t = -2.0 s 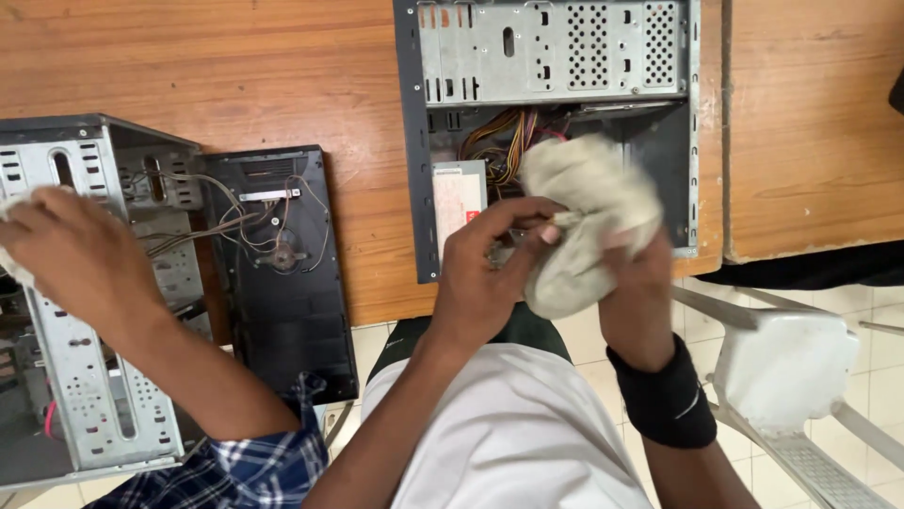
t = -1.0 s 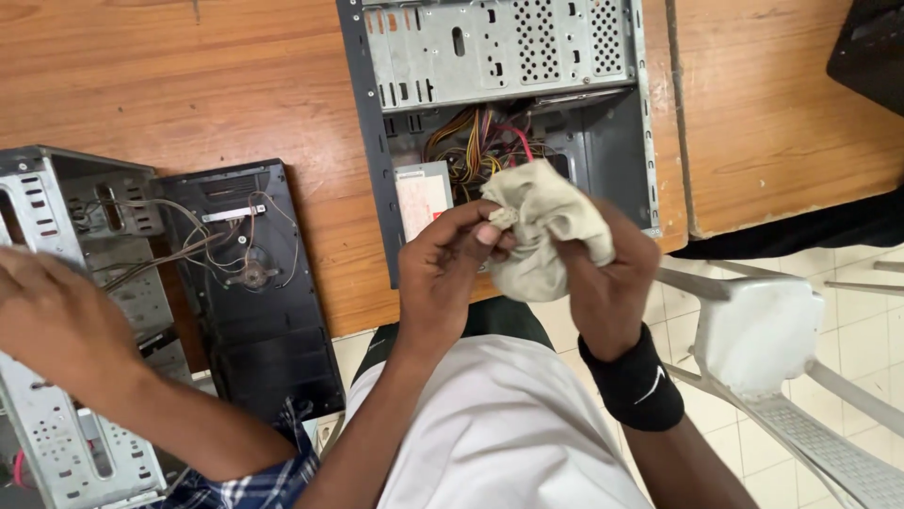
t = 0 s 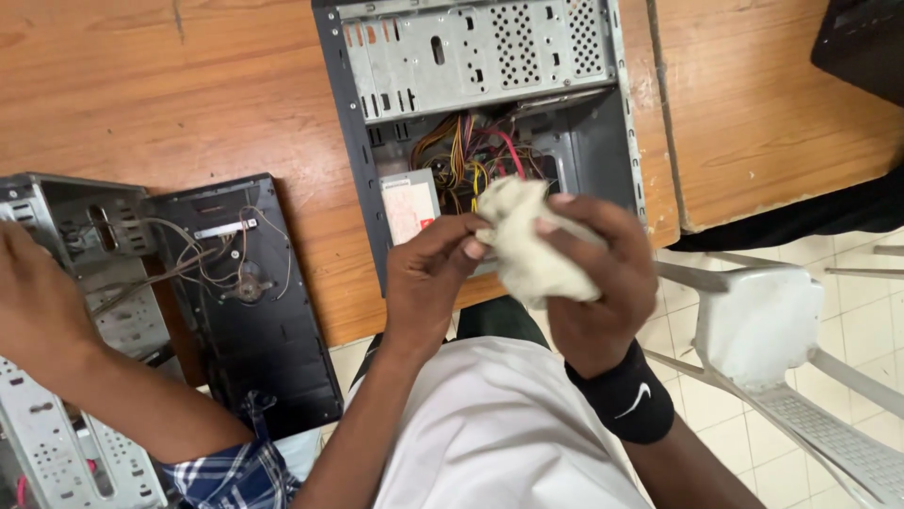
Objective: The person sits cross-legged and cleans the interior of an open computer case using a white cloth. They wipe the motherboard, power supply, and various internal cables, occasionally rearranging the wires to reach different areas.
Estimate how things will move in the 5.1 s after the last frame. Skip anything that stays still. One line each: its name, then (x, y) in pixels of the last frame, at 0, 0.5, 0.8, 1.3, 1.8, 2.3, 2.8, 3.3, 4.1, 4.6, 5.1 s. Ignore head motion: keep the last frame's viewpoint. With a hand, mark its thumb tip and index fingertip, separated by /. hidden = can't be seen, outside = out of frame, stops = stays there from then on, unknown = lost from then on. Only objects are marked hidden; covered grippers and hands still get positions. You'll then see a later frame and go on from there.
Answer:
off-white cloth: (531, 243) (544, 230) (548, 229) (529, 255) (511, 264) (516, 279) (505, 256) (493, 270) (454, 264) (453, 237) (463, 248)
yellow-black cable with white plug: (483, 232) (498, 226) (497, 224) (469, 226) (466, 229) (463, 232) hidden hidden hidden hidden hidden
left hand: (479, 245)/(487, 225) (491, 241)/(488, 214) (484, 243)/(481, 218) (458, 243)/(457, 219) (467, 264)/(467, 229) (466, 256)/(455, 223) (480, 265)/(473, 236) (462, 261)/(455, 234) (452, 271)/(441, 242) (453, 270)/(446, 247) (461, 252)/(448, 227)
right hand: (543, 238)/(559, 207) (545, 240)/(546, 204) (551, 242)/(552, 209) (557, 252)/(558, 211) (517, 283)/(506, 255) (520, 287)/(511, 261) (497, 260)/(495, 229) (485, 294)/(464, 215) (455, 276)/(436, 244) (455, 233)/(444, 206) (449, 250)/(443, 219)

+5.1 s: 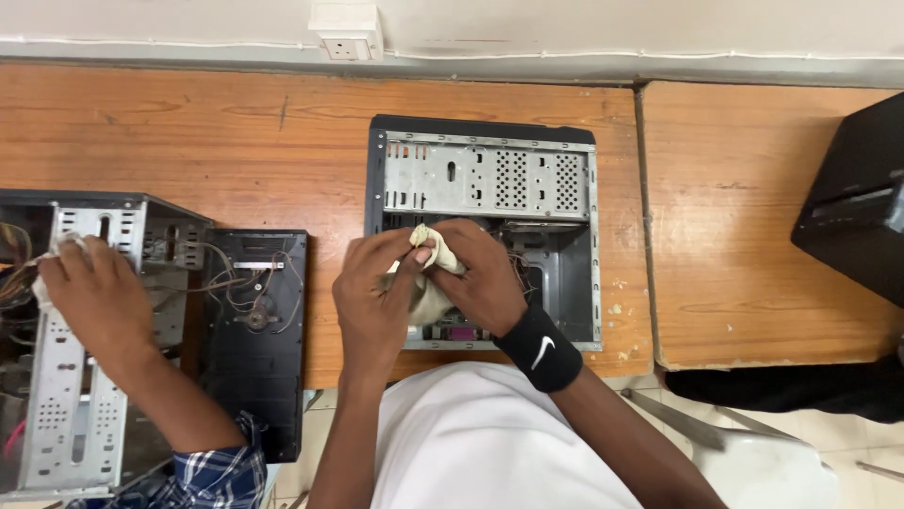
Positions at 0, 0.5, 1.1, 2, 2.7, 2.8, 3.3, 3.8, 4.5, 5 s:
off-white cloth: (435, 266) (435, 264) (517, 217) (451, 281) (446, 274) (448, 277) (436, 278) (434, 284) (514, 178) (513, 169)
yellow-black cable with white plug: hidden (414, 225) (388, 218) (423, 226) (404, 236) (404, 232) (418, 235) (418, 237) (437, 262) (458, 261)
left hand: (425, 253)/(421, 235) (423, 245)/(419, 235) (394, 224)/(397, 217) (435, 242)/(433, 231) (413, 247)/(412, 236) (415, 246)/(411, 235) (431, 248)/(423, 235) (431, 252)/(424, 242) (437, 267)/(429, 261) (463, 277)/(448, 245)
right hand: (424, 266)/(423, 239) (433, 262)/(432, 234) (511, 213)/(522, 175) (449, 269)/(439, 236) (450, 272)/(439, 248) (444, 274)/(431, 248) (437, 273)/(428, 246) (434, 274)/(428, 241) (530, 191)/(554, 140) (463, 287)/(456, 261)

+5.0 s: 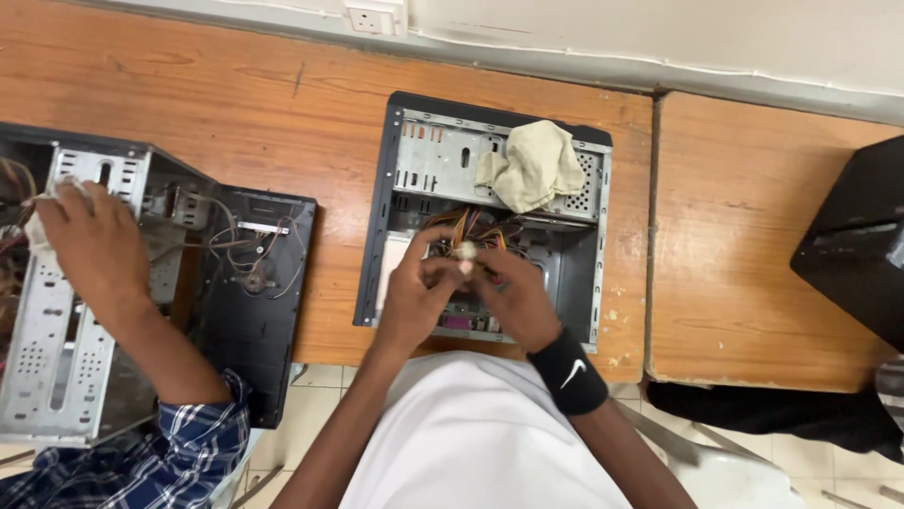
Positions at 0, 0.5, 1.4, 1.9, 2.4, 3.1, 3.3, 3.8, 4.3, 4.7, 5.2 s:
yellow-black cable with white plug: (466, 252) (582, 253) (571, 231) (502, 233) (454, 275) (438, 276) (441, 276) (445, 268) (446, 264) hidden hidden
left hand: (469, 269)/(457, 235) (498, 308)/(479, 270) (478, 303)/(459, 276) (482, 306)/(471, 289) (456, 235)/(464, 225) (448, 225)/(455, 215) stops
right hand: (467, 278)/(463, 252) (562, 229)/(561, 221) (569, 226)/(535, 224) (508, 240)/(504, 229) (469, 275)/(466, 272) (451, 279)/(442, 275) (448, 281)/(439, 271) (447, 277)/(450, 270) (450, 267)/(450, 271) (445, 289)/(441, 263) (447, 289)/(438, 274)

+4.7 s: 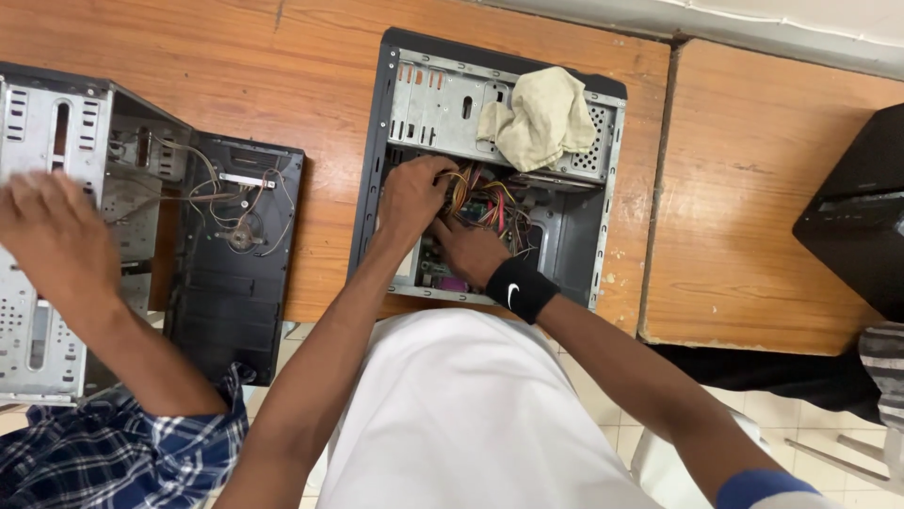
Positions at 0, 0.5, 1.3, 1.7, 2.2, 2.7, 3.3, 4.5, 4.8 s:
left hand: (446, 180)/(452, 164) (445, 179)/(452, 165) (447, 181)/(452, 167) (442, 181)/(450, 168) (443, 180)/(451, 166) (442, 179)/(450, 165) (436, 179)/(446, 164) (433, 166)/(445, 149) (437, 170)/(450, 158)
right hand: (441, 250)/(437, 223) (443, 251)/(434, 235) (441, 234)/(442, 232) (440, 239)/(442, 236) (439, 241)/(444, 235) (437, 246)/(441, 235) (431, 246)/(437, 236) (424, 246)/(434, 235) (421, 243)/(431, 230)

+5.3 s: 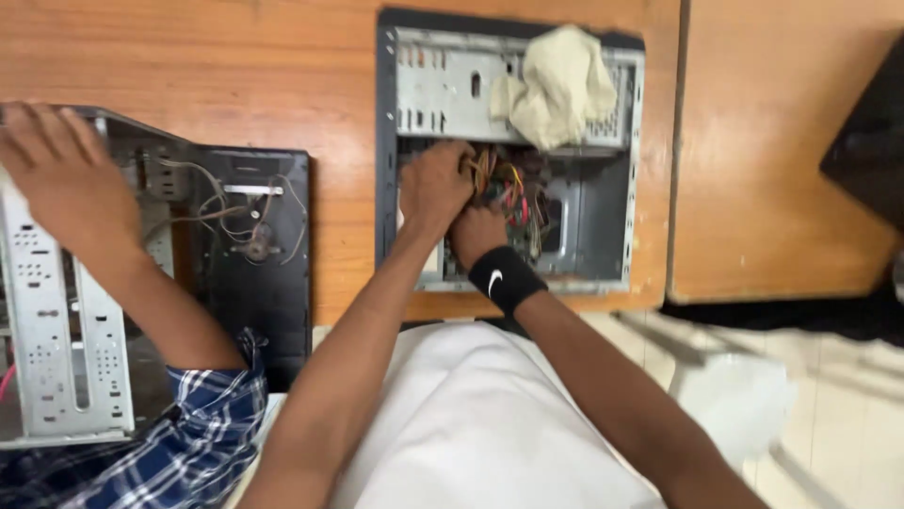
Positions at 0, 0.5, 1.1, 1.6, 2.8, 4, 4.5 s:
off-white cloth: (557, 86) (557, 86) (571, 113) (473, 215) (531, 232) (505, 151) (574, 152)
multicolored wire bundle with black plug: (482, 170) (474, 178) (473, 197) (485, 176) (492, 182) (474, 141) (497, 134)
left hand: (461, 167)/(469, 152) (467, 177)/(466, 158) (463, 189)/(468, 194) (456, 212)/(474, 211) (512, 199)/(501, 202) (500, 181)/(497, 161) (501, 158)/(500, 134)
right hand: (457, 234)/(460, 238) (502, 181)/(505, 173) (570, 134)/(597, 97) (497, 236)/(472, 192) (528, 257)/(536, 223) (510, 152)/(510, 114) (554, 151)/(563, 144)

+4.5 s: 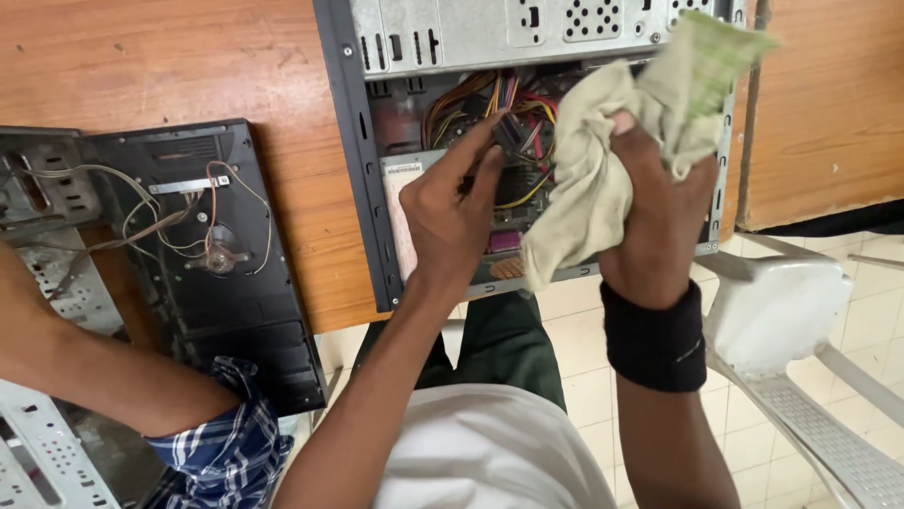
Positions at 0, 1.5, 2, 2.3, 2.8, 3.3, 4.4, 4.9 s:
off-white cloth: (621, 141) (580, 198) (608, 224) (729, 221) (514, 291) (532, 214) (696, 87) (696, 87)
multicolored wire bundle with black plug: (487, 113) (475, 143) (483, 173) (507, 194) (487, 174) (451, 220) (497, 237) (509, 244)
red SATA cable: (537, 127) (537, 127) (537, 127) (537, 127) hidden hidden (520, 145) (555, 131)
left hand: (497, 152)/(492, 113) (506, 203)/(515, 171) (506, 222)/(513, 186) (493, 216)/(503, 196) (501, 242)/(499, 224) (454, 245)/(466, 221) (485, 267)/(463, 228) (518, 284)/(513, 258)
right hand: (589, 152)/(604, 134) (569, 194)/(583, 165) (594, 243)/(610, 215) (724, 240)/(754, 211) (507, 340)/(507, 310) (540, 262)/(553, 218) (546, 226)/(550, 211) (609, 187)/(587, 190)

